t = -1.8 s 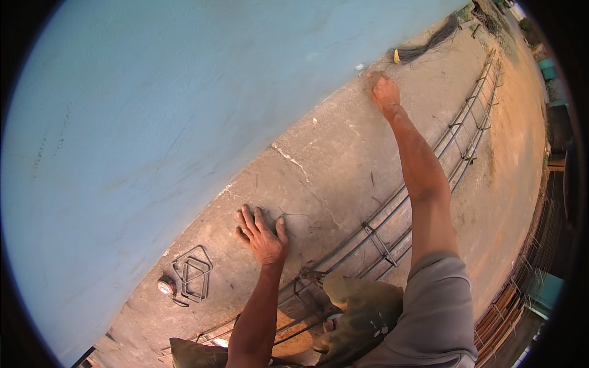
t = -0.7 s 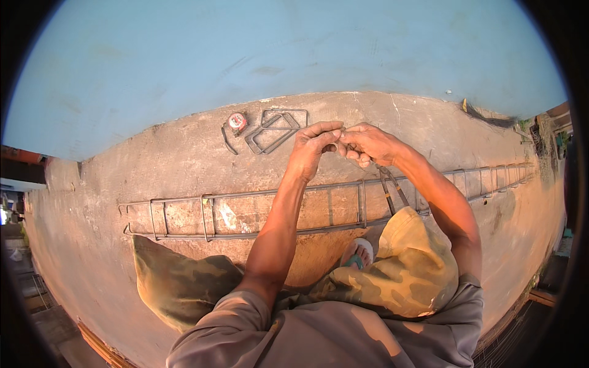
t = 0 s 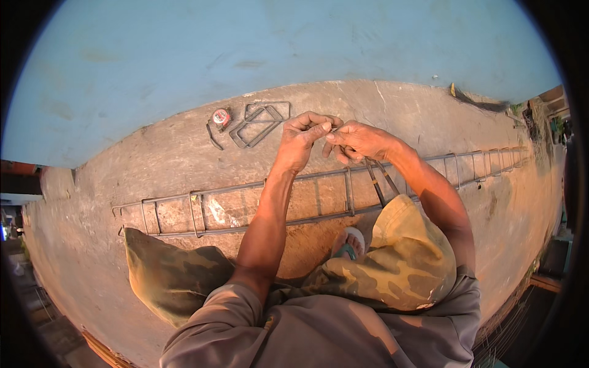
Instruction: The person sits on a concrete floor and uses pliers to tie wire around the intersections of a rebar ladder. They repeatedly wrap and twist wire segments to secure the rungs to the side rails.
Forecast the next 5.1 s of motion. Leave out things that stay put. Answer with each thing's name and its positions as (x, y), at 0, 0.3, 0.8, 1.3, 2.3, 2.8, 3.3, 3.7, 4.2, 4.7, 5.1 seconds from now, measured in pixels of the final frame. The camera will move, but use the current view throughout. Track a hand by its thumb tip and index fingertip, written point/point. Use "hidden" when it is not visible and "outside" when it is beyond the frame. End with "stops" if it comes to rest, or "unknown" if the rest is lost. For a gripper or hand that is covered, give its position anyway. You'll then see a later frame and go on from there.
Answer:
thin strand of tie wire: (331, 131) (343, 139) (334, 131) (329, 142) (382, 256) (366, 243) (362, 214) (314, 218) (291, 235) (283, 223) (278, 228)
left hand: (329, 124)/(330, 124) (340, 136)/(341, 131) (330, 117)/(331, 116) (314, 125)/(314, 122) (387, 223)/(387, 223) (360, 201)/(360, 204) (361, 202)/(362, 203) (273, 210)/(270, 192) (279, 224)/(271, 226) (281, 220)/(281, 212) (274, 228)/(274, 222)
right hand: (327, 137)/(330, 157) (337, 144)/(342, 169) (335, 142)/(343, 153) (339, 147)/(335, 149) (379, 295)/(383, 287) (378, 278)/(377, 273) (363, 224)/(358, 215) (354, 239)/(349, 233) (300, 251)/(297, 250) (288, 224)/(286, 225) (279, 228)/(276, 231)

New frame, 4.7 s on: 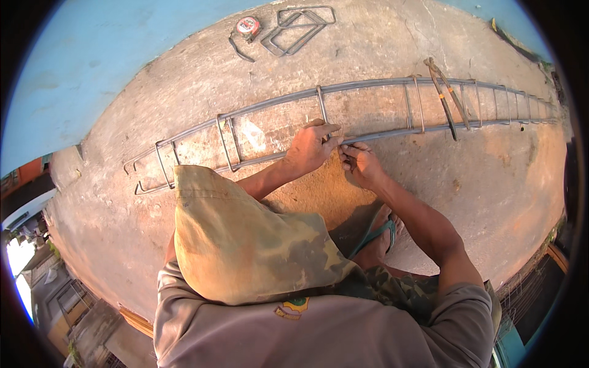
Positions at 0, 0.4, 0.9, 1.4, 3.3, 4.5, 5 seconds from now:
black pincer pliers with orange bands: (446, 94) (446, 94) (446, 94) hidden (452, 85) (365, 150) (362, 157)
thin strand of tie wire: (340, 144) (334, 150) (330, 151) hidden (345, 144) stops
left hand: (338, 138)/(337, 129) (332, 149)/(331, 141) (322, 177)/(333, 171) (328, 136)/(332, 121) (323, 156)/(321, 146) (330, 149)/(337, 145) (333, 142)/(337, 144)
right hand: (344, 145)/(341, 146) (334, 150)/(330, 153) (330, 145)/(332, 160) (351, 136)/(350, 151) (455, 101)/(460, 80) (406, 171)/(388, 151) (389, 174)/(384, 156)

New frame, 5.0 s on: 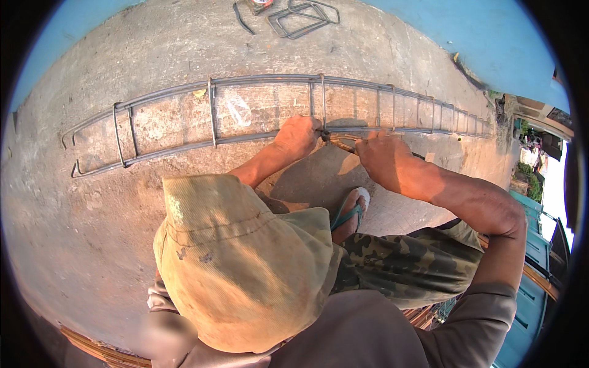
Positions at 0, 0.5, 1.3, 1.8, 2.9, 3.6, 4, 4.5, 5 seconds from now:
black pincer pliers with orange bands: (357, 144) (357, 168) (368, 171) (367, 175) (367, 170) (365, 169) (371, 157) (366, 157) (368, 160)
thin strand of tie wire: (324, 134) (326, 139) (393, 220) (408, 217) (385, 221) (379, 214) (413, 161) (429, 182) (422, 166)
left hand: (315, 129)/(317, 132) (324, 180)/(341, 168) (367, 166)/(375, 156) (364, 170)/(371, 163) (363, 174)/(368, 159) (362, 170)/(367, 160) (363, 158)/(369, 150) (362, 159)/(369, 151) (361, 169)/(364, 159)
right hand: (377, 161)/(371, 146) (358, 176)/(358, 180) (380, 194)/(377, 182) (378, 202)/(372, 197) (376, 187)/(383, 175) (377, 194)/(374, 184) (423, 172)/(421, 152) (387, 173)/(387, 158) (376, 177)/(383, 157)

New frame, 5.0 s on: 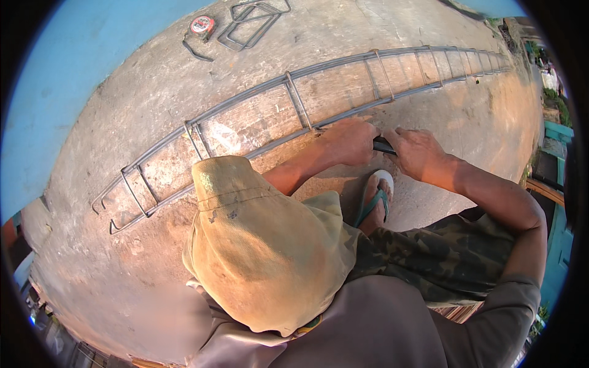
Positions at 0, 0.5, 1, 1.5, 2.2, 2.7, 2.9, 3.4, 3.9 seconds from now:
black pincer pliers with orange bands: (373, 143) (367, 147) (352, 25) (362, 5) (296, 14) (330, 23) stops
thin strand of tie wire: (431, 133) (408, 114) (376, 93) (367, 55) (282, 11) outside outside (344, 19) outside
left hand: (368, 154)/(369, 141) (364, 146)/(374, 130) outside/(339, 6) outside (277, 5)/(264, 18) outside/(264, 8) outside outside outside
right hand: (386, 159)/(387, 135) (388, 172)/(386, 148) (369, 81)/(387, 53) (393, 15)/(384, 27) (327, 16)/(329, 29) (295, 3)/(287, 18) (278, 11)/(276, 18) (425, 78)/(412, 66) (313, 6)/outside

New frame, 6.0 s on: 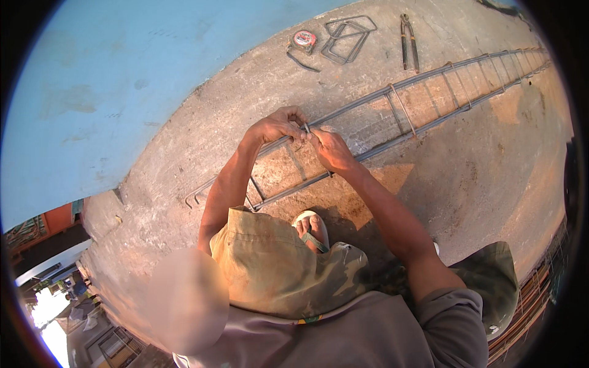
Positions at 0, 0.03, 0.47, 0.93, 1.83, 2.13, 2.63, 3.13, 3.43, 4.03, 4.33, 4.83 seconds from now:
black pincer pliers with orange bands: (409, 41) (409, 41) (409, 41) (409, 41) (409, 41) (409, 41) (409, 41) (415, 38) (419, 35) (335, 84) (322, 87) (319, 93)
thin strand of tie wire: (307, 133) (307, 134) (308, 130) (303, 130) (310, 123) (318, 111) (299, 114) (296, 89) (307, 97) (310, 88) (309, 93) (354, 3)
left hand: (307, 135)/(305, 124) (308, 136)/(305, 124) (301, 125)/(304, 120) (296, 124)/(299, 117) (308, 127)/(290, 105) (314, 123)/(298, 112) (315, 124)/(310, 127) (314, 117)/(312, 124) (316, 130)/(310, 127) (317, 129)/(306, 111) (316, 129)/(301, 108) (336, 124)/(328, 93)
right hand: (310, 137)/(312, 138) (310, 137)/(313, 139) (308, 134)/(312, 137) (307, 138)/(310, 138) (321, 126)/(323, 123) (323, 104)/(326, 103) (293, 131)/(294, 120) (412, 48)/(419, 46) (419, 47)/(417, 46) (364, 69)/(339, 68) (345, 70)/(325, 70) (340, 81)/(330, 77)

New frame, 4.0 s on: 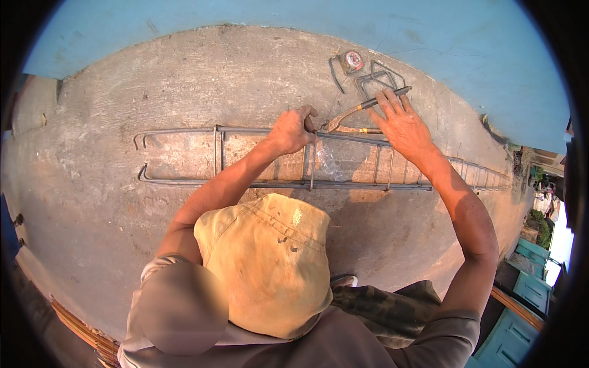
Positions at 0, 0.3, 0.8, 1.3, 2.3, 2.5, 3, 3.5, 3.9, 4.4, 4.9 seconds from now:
black pincer pliers with orange bands: (363, 118) (356, 114) (353, 118) (362, 113) (357, 113) (357, 114) (356, 114) (356, 105) (359, 107) (371, 134) (393, 161)
thin strand of tie wire: (333, 103) (331, 107) (437, 86) (444, 101) (448, 100) (448, 81) (415, 72) (450, 98) (434, 72) (411, 110) (382, 151)
left hand: (316, 140)/(314, 119) (316, 140)/(313, 113) (345, 150)/(350, 119) (364, 138)/(357, 130) (377, 132)/(367, 122) (375, 133)/(368, 122) (370, 135)/(362, 127) (374, 128)/(366, 121) (377, 131)/(368, 119) (365, 137)/(369, 122) (390, 133)/(396, 133)
right hand: (391, 123)/(373, 108) (381, 115)/(366, 103) (378, 123)/(369, 112) (387, 109)/(378, 92) (380, 97)/(373, 85) (379, 99)/(378, 94) (372, 94)/(362, 85) (378, 102)/(372, 90) (383, 114)/(380, 103) (387, 134)/(397, 137) (395, 182)/(386, 187)

